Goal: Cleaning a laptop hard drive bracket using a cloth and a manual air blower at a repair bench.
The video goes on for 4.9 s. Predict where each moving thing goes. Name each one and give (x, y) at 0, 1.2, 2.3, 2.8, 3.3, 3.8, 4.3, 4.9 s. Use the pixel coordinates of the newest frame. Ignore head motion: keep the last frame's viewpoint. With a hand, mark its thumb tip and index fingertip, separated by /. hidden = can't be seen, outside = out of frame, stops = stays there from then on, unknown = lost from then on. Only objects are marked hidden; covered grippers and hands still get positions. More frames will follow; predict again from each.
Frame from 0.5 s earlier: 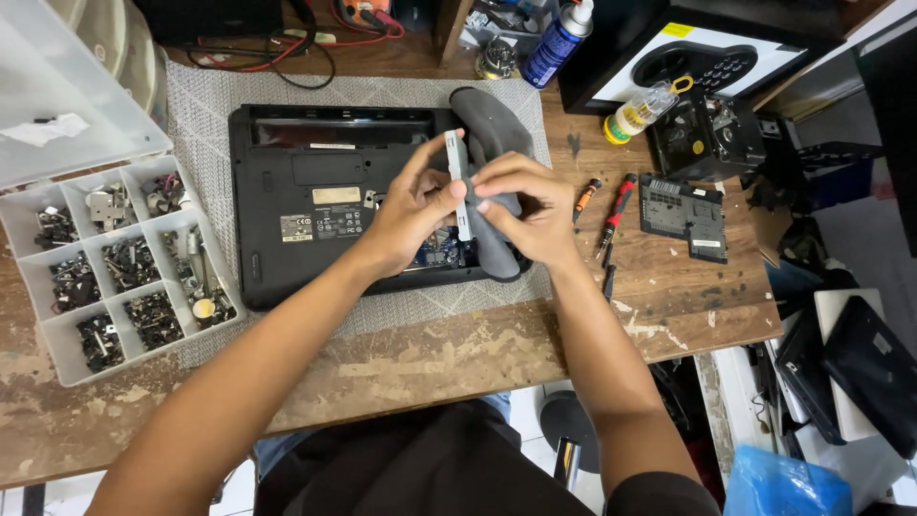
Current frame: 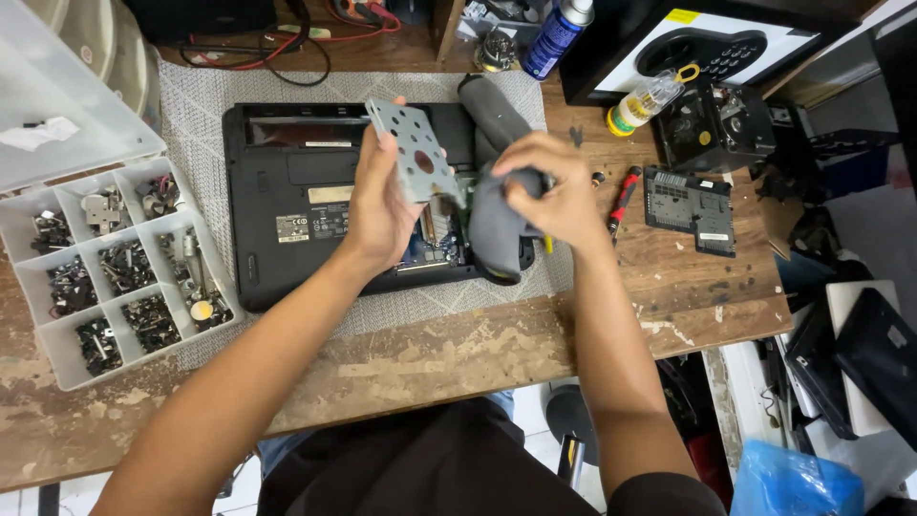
perforated metal hard drive bracket: (415, 152) (436, 165) (435, 161) (428, 160) (458, 153) (593, 167) (684, 191) (687, 216)
gray cleaning cloth: (500, 193) (549, 150) stops
left hand: (386, 135)/(400, 105) (407, 144)/(438, 121) (394, 143)/(427, 121) (395, 139)/(415, 102) (416, 158)/(445, 147) (467, 191)/(475, 195) (473, 197)/(478, 197) (475, 207)/(478, 212)
right hand: (506, 181)/(494, 174) (617, 101)/(606, 91) (473, 210)/(481, 145) (469, 213)/(464, 176) (507, 170)/(504, 167) (666, 117)/(647, 126) (731, 148)/(717, 158) (735, 195)/(730, 197)

